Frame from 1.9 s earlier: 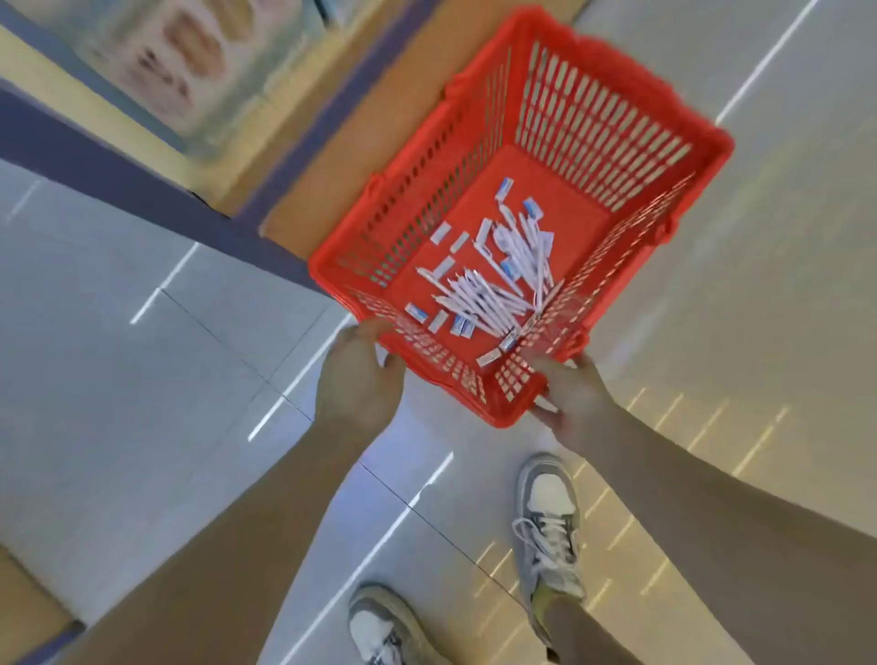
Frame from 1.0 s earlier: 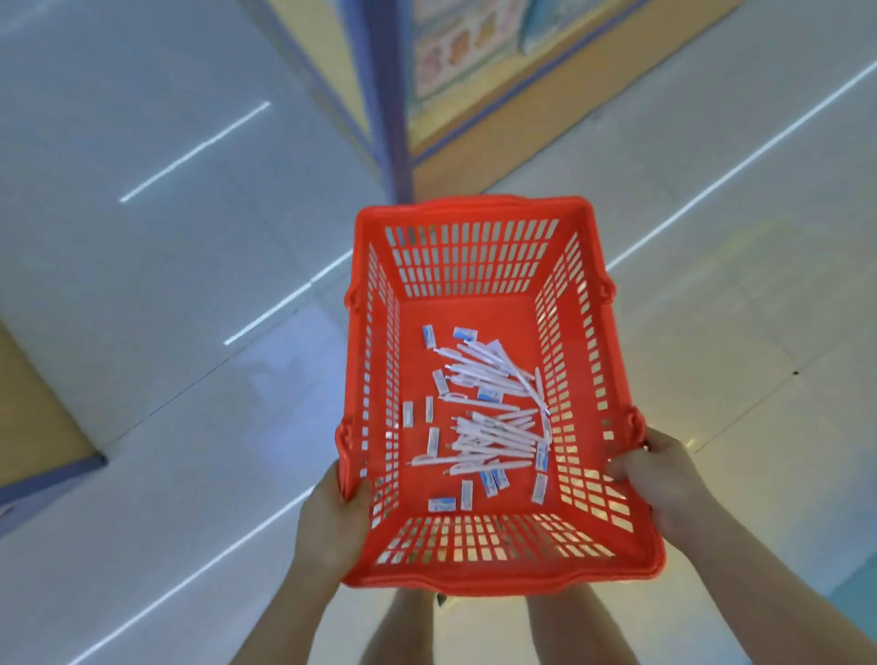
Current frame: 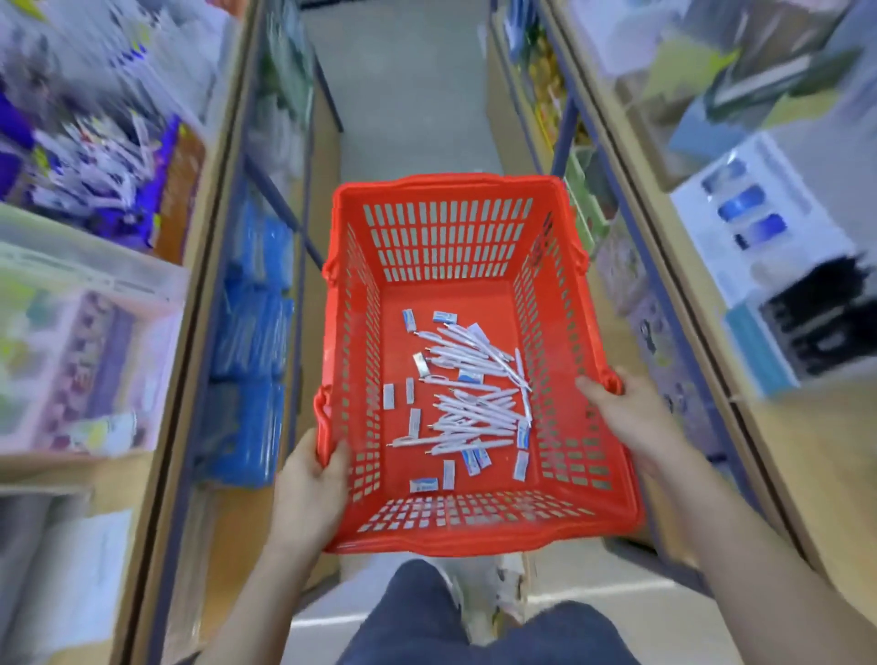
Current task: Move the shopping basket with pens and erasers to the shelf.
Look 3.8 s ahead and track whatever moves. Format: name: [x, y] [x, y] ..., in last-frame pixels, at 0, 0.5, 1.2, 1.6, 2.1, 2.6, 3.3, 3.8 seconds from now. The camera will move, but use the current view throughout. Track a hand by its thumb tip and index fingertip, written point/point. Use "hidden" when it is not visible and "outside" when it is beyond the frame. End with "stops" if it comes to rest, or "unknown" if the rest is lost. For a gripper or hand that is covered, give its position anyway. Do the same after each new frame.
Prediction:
red plastic shopping basket: [466, 370] [405, 137] outside outside outside outside [544, 6] [544, 42]
left hand: [344, 437]/[349, 443] [289, 109]/[296, 139] outside outside outside outside outside [529, 7]/[531, 8]
right hand: [575, 381]/[577, 386] [472, 103]/[475, 96] outside outside outside outside outside [539, 35]/[543, 41]

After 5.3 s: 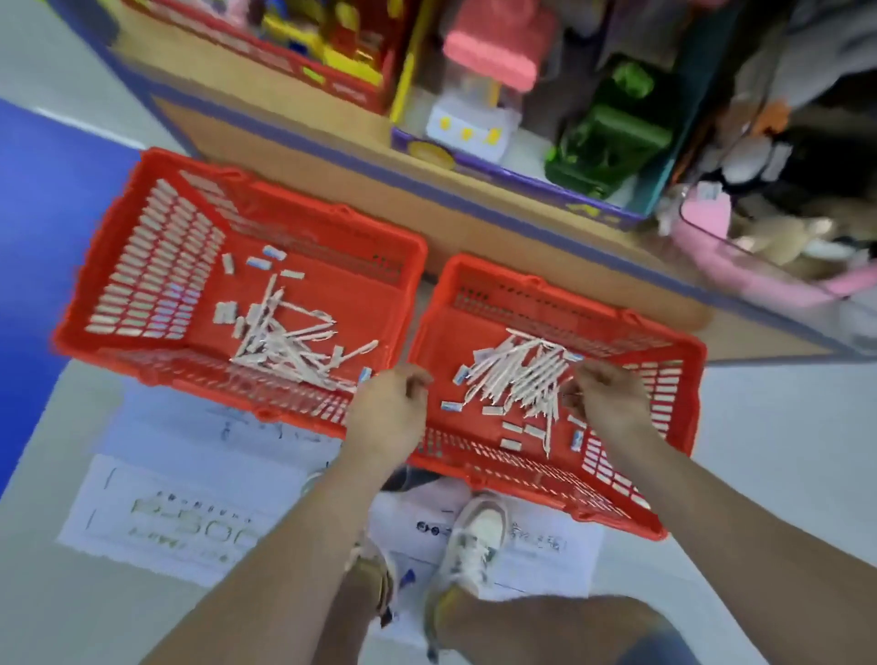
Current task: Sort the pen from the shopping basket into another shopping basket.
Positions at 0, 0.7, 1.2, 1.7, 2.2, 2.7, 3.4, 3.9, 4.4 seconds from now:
white pen: hidden hidden [516, 315] [267, 318] hidden hidden hidden hidden hidden
white pen: hidden hidden [553, 312] [349, 287] hidden hidden hidden [357, 314] [357, 314]
bunch of white pens: hidden hidden hidden hidden hidden hidden [498, 360] [401, 333] [280, 298]
bunch of white pens: hidden hidden hidden hidden hidden [545, 377] [578, 374] [511, 322] [328, 318]
left hand: [413, 386]/[432, 382] [485, 368]/[486, 359] [492, 317]/[488, 319] [255, 320]/[261, 305] [483, 320]/[495, 325] [494, 385]/[485, 361] [483, 373]/[482, 366] unknown
right hand: [576, 374]/[566, 371] [543, 370]/[526, 360] [535, 344]/[532, 340] [363, 304]/[353, 281] [560, 352]/[552, 345] [544, 392]/[531, 374] [568, 367]/[567, 370] [502, 312]/[494, 320] [373, 289]/[362, 269]

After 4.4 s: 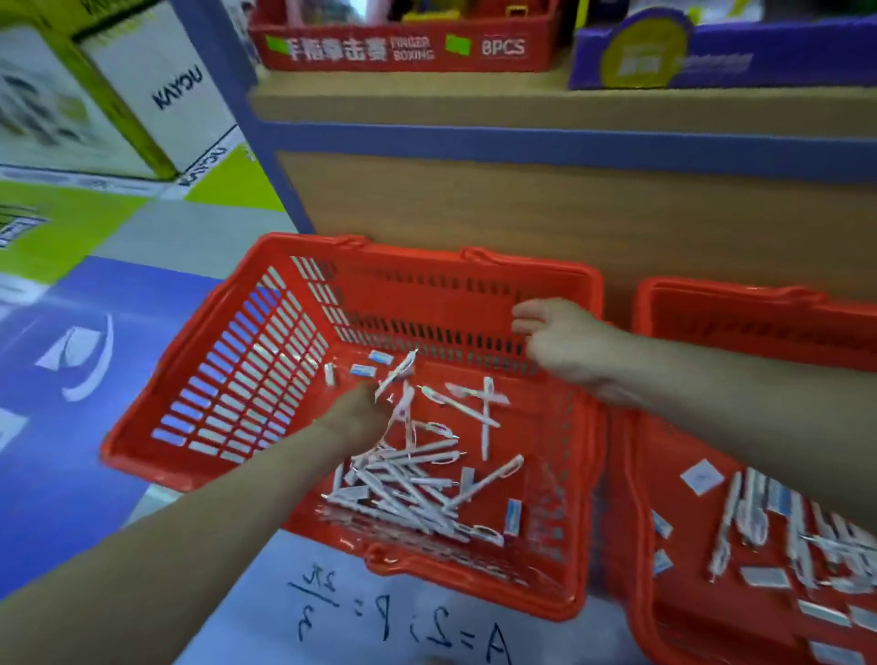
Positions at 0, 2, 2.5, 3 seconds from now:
bunch of white pens: hidden [752, 363] [397, 387] hidden
bunch of white pens: hidden outside [716, 431] [500, 407]
left hand: [389, 402]/[393, 399] [805, 375]/[794, 395] [415, 402]/[408, 413] [590, 290]/[632, 304]
right hand: [529, 345]/[506, 326] [859, 419]/[859, 435] unknown

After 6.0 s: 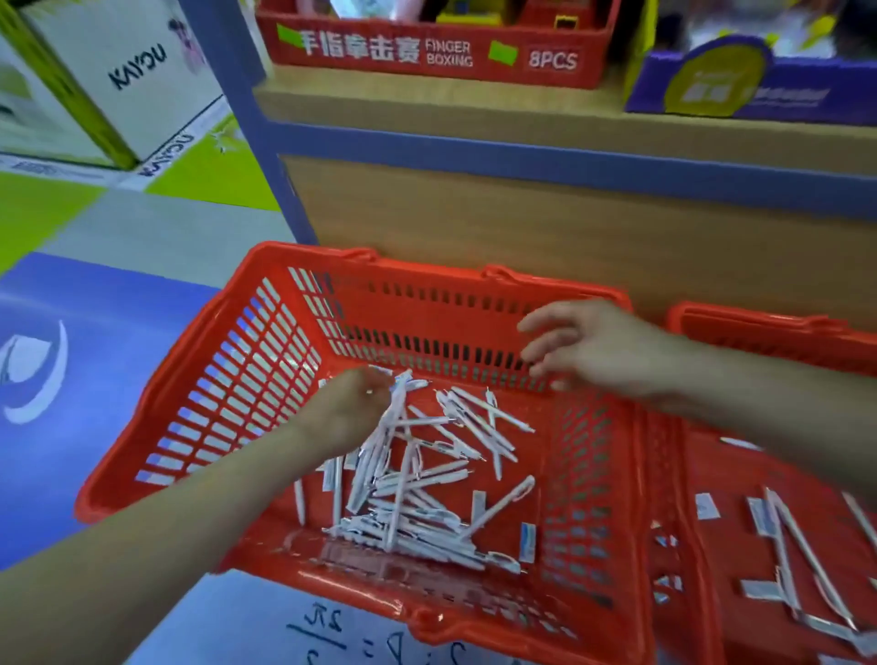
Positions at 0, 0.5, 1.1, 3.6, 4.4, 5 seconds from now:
white pen: hidden hidden hidden [832, 549] [771, 541] [542, 340]
left hand: [385, 388]/[398, 389] [763, 386]/[795, 415] [826, 564]/[835, 560] [454, 332]/[475, 327] [741, 466]/[733, 466] [496, 354]/[480, 377]
right hand: [546, 363]/[518, 338] outside [869, 583]/outside [643, 354]/[621, 349] [795, 531]/[768, 515] [622, 317]/[608, 327]

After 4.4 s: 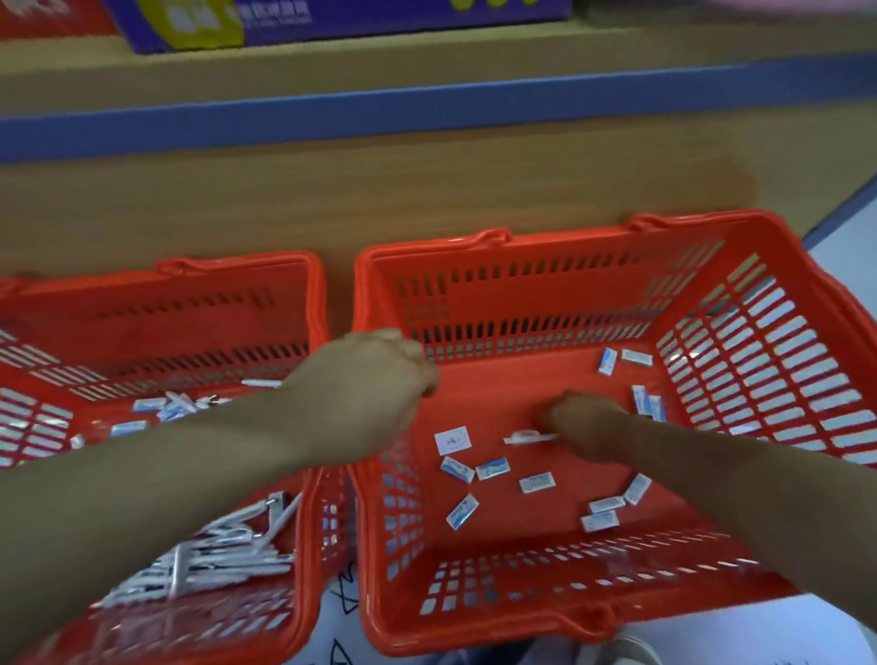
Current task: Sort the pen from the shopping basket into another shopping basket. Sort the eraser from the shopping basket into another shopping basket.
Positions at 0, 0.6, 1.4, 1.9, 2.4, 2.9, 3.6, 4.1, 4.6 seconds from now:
white pen: [545, 437] [156, 337] hidden hidden hidden hidden hidden hidden hidden
blue and white erasers: hidden hidden [124, 420] [109, 423] [94, 426] [19, 315] [462, 340] [420, 394] hidden
blue and white erasers: hidden hidden [145, 414] [162, 424] [135, 425] [118, 362] [565, 361] hidden hidden
left hand: [416, 396]/[426, 396] [124, 365]/[108, 397] [123, 436]/[145, 391] [85, 440]/[91, 420] [100, 437]/[104, 437] [85, 311]/[112, 337] [446, 347]/[469, 326] [147, 363]/[176, 360] [63, 485]/[82, 486]
right hand: [555, 423]/[541, 415] [247, 286]/[248, 300] [175, 438]/[145, 412] [187, 415]/[179, 409] [135, 424]/[139, 421] [89, 315]/[94, 345] [560, 376]/[555, 344] [290, 346]/[267, 339] [270, 486]/[276, 474]

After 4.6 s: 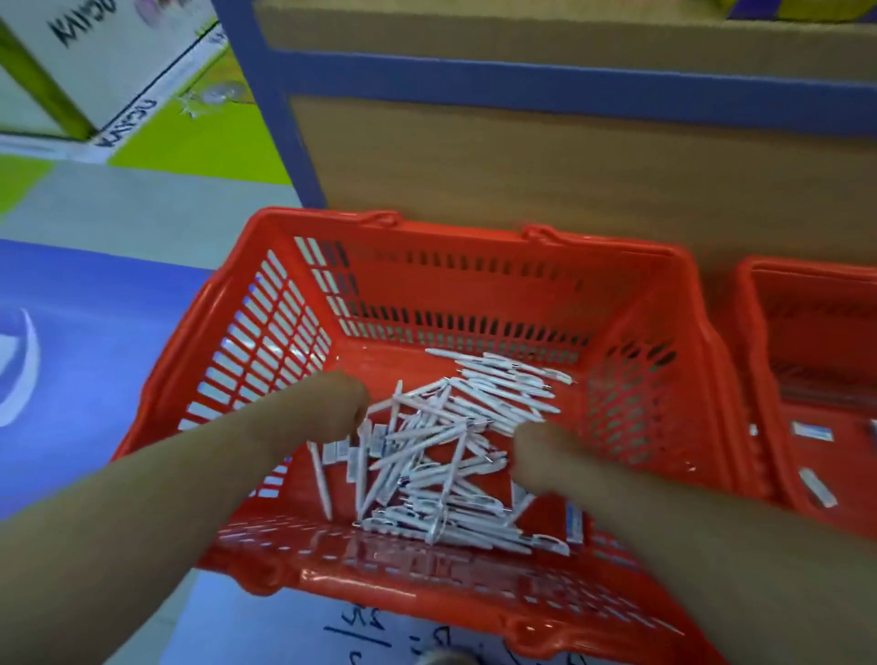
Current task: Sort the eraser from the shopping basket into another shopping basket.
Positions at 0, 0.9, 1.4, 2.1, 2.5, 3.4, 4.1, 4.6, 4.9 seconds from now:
blue and white erasers: [336, 450] [331, 467] [345, 438] [365, 394] [468, 317] outside hidden hidden hidden
blue and white erasers: hidden [450, 429] [374, 451] [406, 412] [526, 319] outside hidden hidden hidden
blue and white eraser: [574, 522] [574, 522] [574, 522] [574, 522] [574, 522] [574, 522] [574, 522] [551, 477] [538, 452]
left hand: [355, 407]/[359, 411] [348, 458]/[370, 424] [333, 448]/[336, 422] [382, 409]/[372, 401] [477, 349]/[487, 309] outside [456, 526]/[497, 483] [415, 448]/[444, 431] [373, 401]/[402, 395]
right hand: [521, 464]/[518, 453] [438, 439]/[424, 441] [366, 459]/[366, 439] [385, 416]/[400, 417] [502, 309]/[478, 305] outside [558, 459]/[573, 472] [542, 516]/[513, 465] [534, 489]/[509, 457]

